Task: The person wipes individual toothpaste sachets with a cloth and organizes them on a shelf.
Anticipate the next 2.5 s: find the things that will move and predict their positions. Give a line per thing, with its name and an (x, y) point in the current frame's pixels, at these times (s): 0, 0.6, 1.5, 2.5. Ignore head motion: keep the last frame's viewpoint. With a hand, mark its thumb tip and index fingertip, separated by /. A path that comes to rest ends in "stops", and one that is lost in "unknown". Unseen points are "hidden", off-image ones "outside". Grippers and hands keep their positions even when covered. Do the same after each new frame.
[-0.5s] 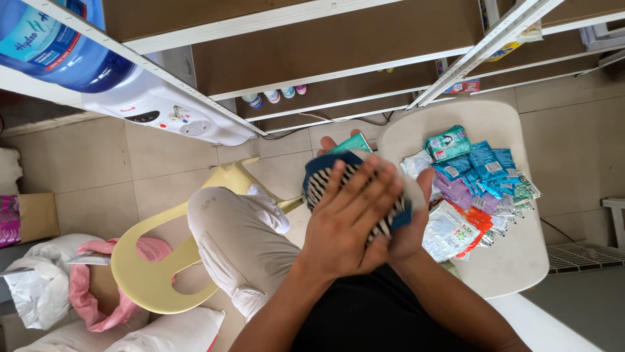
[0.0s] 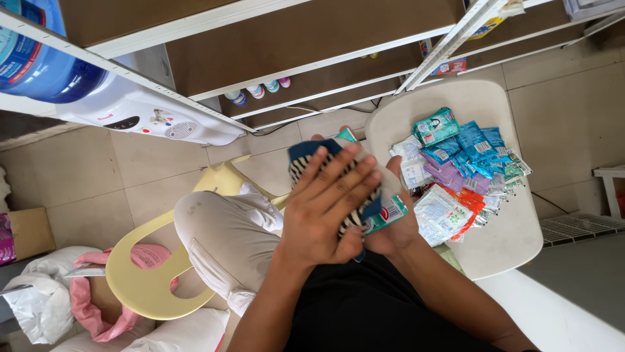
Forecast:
blue and white striped cloth: (340, 186) (363, 198) (354, 196) (356, 201)
green Colgate toothpaste sachet: (365, 185) (356, 163) (354, 164) (376, 163)
left hand: (365, 222)/(383, 174) (377, 231)/(396, 187) (371, 231)/(389, 192) (370, 235)/(384, 200)
right hand: (401, 161)/(350, 149) (407, 140)/(339, 124) (413, 145)/(344, 124) (420, 159)/(361, 110)

